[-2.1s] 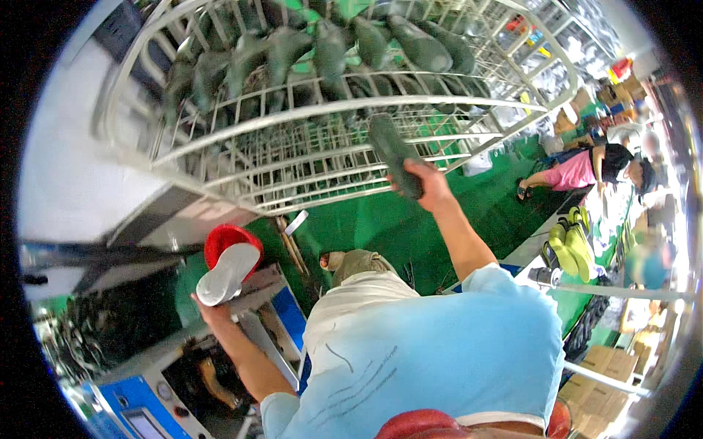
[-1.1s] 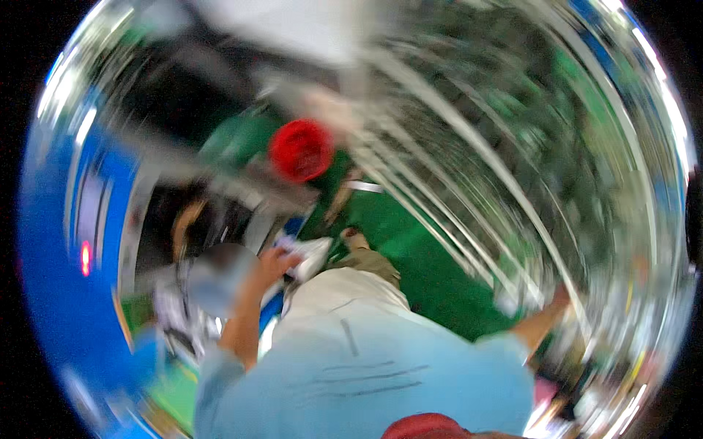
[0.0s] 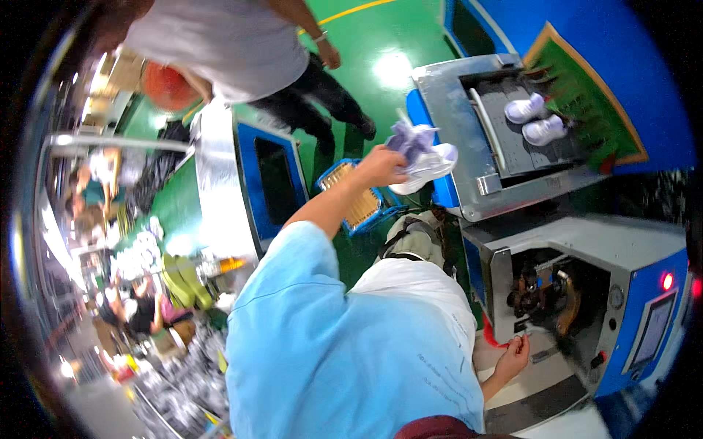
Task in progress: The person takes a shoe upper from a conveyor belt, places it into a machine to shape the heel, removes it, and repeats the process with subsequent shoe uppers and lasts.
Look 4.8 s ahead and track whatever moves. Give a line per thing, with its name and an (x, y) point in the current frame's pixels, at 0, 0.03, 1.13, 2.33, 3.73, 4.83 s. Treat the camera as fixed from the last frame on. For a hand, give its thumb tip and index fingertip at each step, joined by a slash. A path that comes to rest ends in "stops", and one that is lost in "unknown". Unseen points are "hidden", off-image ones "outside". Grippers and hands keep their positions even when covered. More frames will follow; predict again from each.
white and lilac sneaker: (428, 167) (414, 171) hidden hidden hidden hidden
white and lilac sneaker: (409, 139) (393, 143) hidden hidden hidden hidden
white and lilac sneaker: (545, 131) (545, 131) (548, 124) (569, 323) (497, 341) (538, 313)
left hand: (402, 183)/(400, 173) (387, 188)/(383, 177) (541, 140)/(537, 123) (550, 299)/(552, 276) (516, 306)/(498, 305) (515, 305)/(509, 310)
right hand: (516, 340)/(521, 335) (522, 336)/(527, 332) (616, 311)/(632, 314) (534, 321)/(577, 342) (489, 348)/(522, 326) (536, 307)/(565, 317)

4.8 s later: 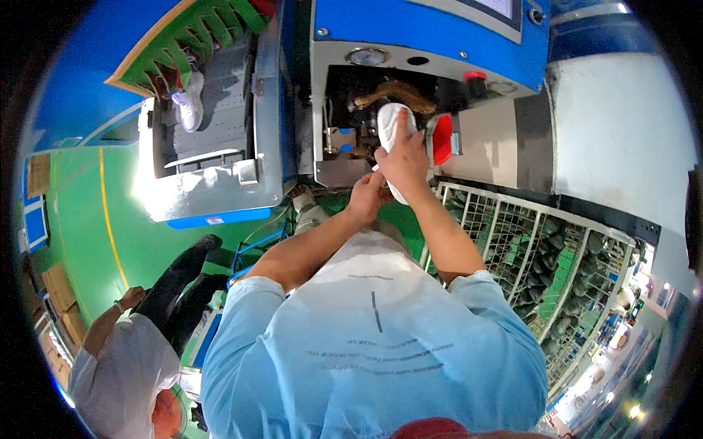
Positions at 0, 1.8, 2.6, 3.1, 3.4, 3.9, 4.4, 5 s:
white and lilac sneaker: (397, 145) (377, 217) (431, 234) (333, 236) (207, 187) (200, 193) stops
white and lilac sneaker: (190, 102) (190, 102) (190, 102) (190, 102) (190, 102) (189, 103) (219, 113) (336, 192)
dark green shoe last: hidden (454, 235) (552, 261) hidden hidden hidden hidden hidden
left hand: (380, 168)/(387, 173) (369, 159)/(373, 174) (437, 226)/(434, 211) (308, 236)/(313, 218) (218, 203)/(216, 197) (204, 127)/(188, 122) (214, 120)/(217, 116) (331, 234)/(326, 184)
right hand: (387, 147)/(414, 109) (449, 248)/(453, 231) (546, 257)/(554, 265) (535, 248)/(535, 256) (464, 166)/(468, 153) (396, 50)/(412, 17) (393, 49)/(409, 16) (351, 190)/(318, 166)

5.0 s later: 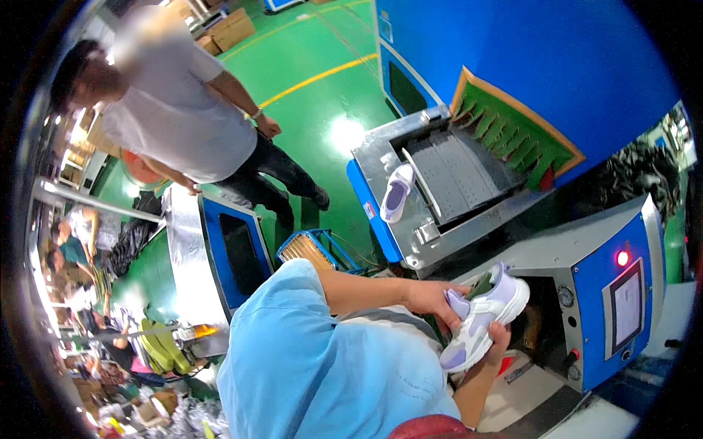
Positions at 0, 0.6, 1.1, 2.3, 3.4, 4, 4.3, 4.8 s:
white and lilac sneaker: (484, 318) (475, 387) (465, 378) (504, 347) (463, 361) (425, 348) (426, 389) (441, 433)
dark green shoe last: (481, 286) hidden hidden hidden (491, 339) (483, 348) outside outside
left hand: (458, 329)/(478, 308) (454, 351)/(439, 358) (470, 351)/(466, 345) (477, 335)/(474, 334) (465, 327)/(456, 343) (451, 312)/(444, 322) (462, 362)/(450, 365) (465, 413)/(466, 409)
right hand: (495, 328)/(488, 297) (483, 384)/(485, 363) (464, 382)/(478, 363) (499, 339)/(528, 339) (421, 372)/(449, 359) (474, 357)/(490, 356) outside outside

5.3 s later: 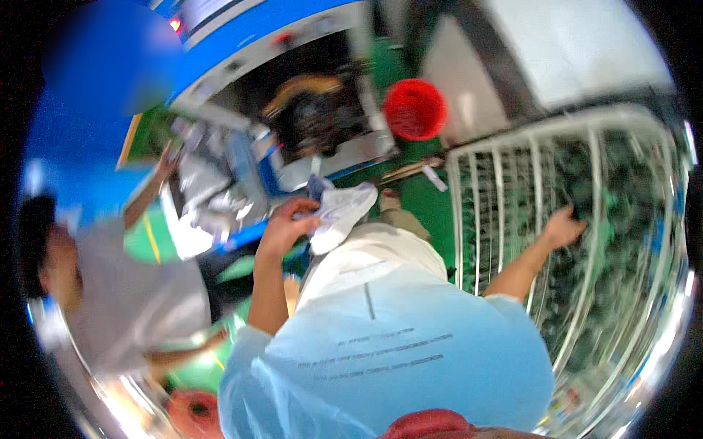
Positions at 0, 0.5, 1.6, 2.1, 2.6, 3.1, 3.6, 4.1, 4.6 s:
white and lilac sneaker: (208, 219) (208, 219) (283, 422) hidden hidden hidden hidden hidden hidden
white and lilac sneaker: (341, 214) (201, 220) (263, 424) (261, 429) (261, 429) hidden hidden hidden hidden
white and lilac sneaker: (197, 124) (197, 124) (197, 124) (197, 124) (197, 124) (203, 142) (215, 157) (255, 149) (339, 155)
left hand: (317, 221)/(315, 207) (231, 228)/(229, 226) (287, 405)/(280, 414) (292, 350)/(295, 350) (265, 216)/(260, 212) (208, 136)/(197, 141) (212, 164)/(214, 156) (243, 160)/(258, 144) (267, 164)/(280, 178)
right hand: (572, 204)/(581, 219) (394, 140)/(396, 126) (322, 178)/(312, 169) (270, 156)/(269, 148) (218, 74)/(214, 47) (228, 83)/(232, 54) (225, 79)/(226, 55) (248, 184)/(287, 110) (347, 140)/(328, 127)

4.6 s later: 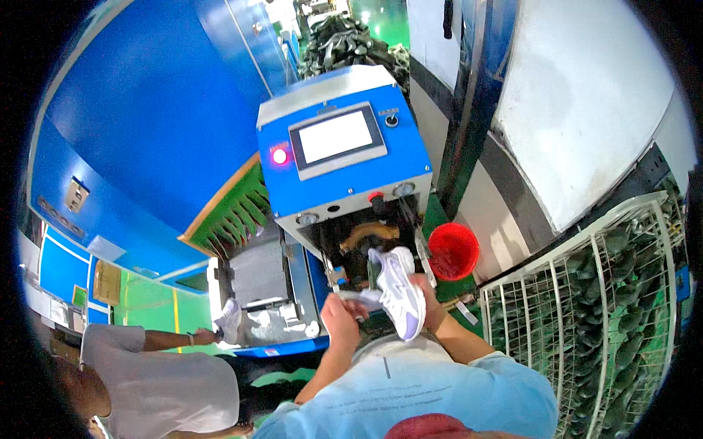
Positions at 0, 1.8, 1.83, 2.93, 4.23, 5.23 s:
white and lilac sneaker: (400, 292) (389, 289) (390, 288) (372, 258) (448, 305) (397, 320)
dark green shoe last: hidden (377, 279) (377, 277) hidden (554, 348) hidden
left hand: (336, 292)/(346, 306) (366, 311)/(364, 302) (368, 310)/(366, 302) (355, 298)/(359, 303) (451, 268)/(456, 275) (374, 323)/(381, 305)
right hand: (406, 280)/(389, 268) (404, 283)/(403, 265) (404, 280)/(404, 261) (369, 270)/(386, 239) (537, 356)/(549, 361) (571, 331)/(583, 344)

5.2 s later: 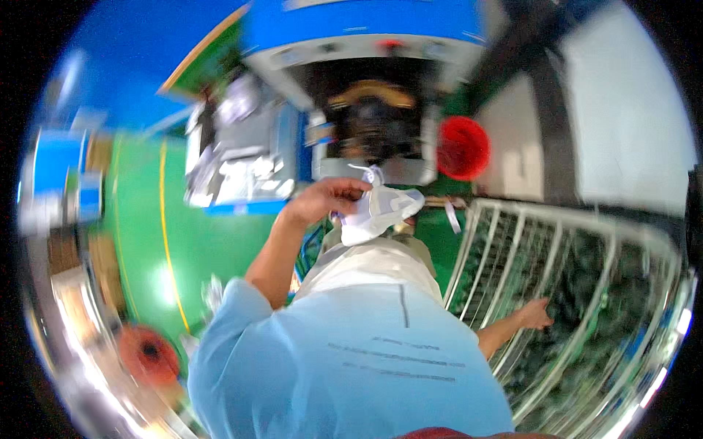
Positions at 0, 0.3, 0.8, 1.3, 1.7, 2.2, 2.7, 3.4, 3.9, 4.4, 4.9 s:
white and lilac sneaker: (379, 212) (253, 186) (231, 194) stops
white and lilac sneaker: (202, 173) (202, 173) (202, 184) (225, 172) (318, 177) (402, 206) (389, 202) (391, 147) (388, 137) (384, 157) (371, 238)
dark green shoe last: hidden hidden hidden hidden (272, 166) (362, 169) hidden hidden hidden (364, 116) (364, 116)
left hand: (351, 210)/(365, 189) (248, 203)/(249, 190) (203, 193)/(184, 185) (204, 168)/(212, 162) (292, 221)/(301, 179) (372, 205)/(374, 205) (361, 184)/(368, 185) (360, 165)/(365, 166) (338, 175)/(344, 184) (348, 163)/(356, 173) (355, 199)/(362, 205)
right hand: (548, 298)/(553, 318) (426, 134)/(437, 117) (263, 57)/(269, 31) (263, 141)/(253, 120) (308, 180)/(318, 139) (408, 184)/(382, 196) (388, 205)/(386, 166) (374, 139)/(401, 103) (372, 131)/(386, 100) (377, 173)/(386, 142) (392, 189)/(408, 193)

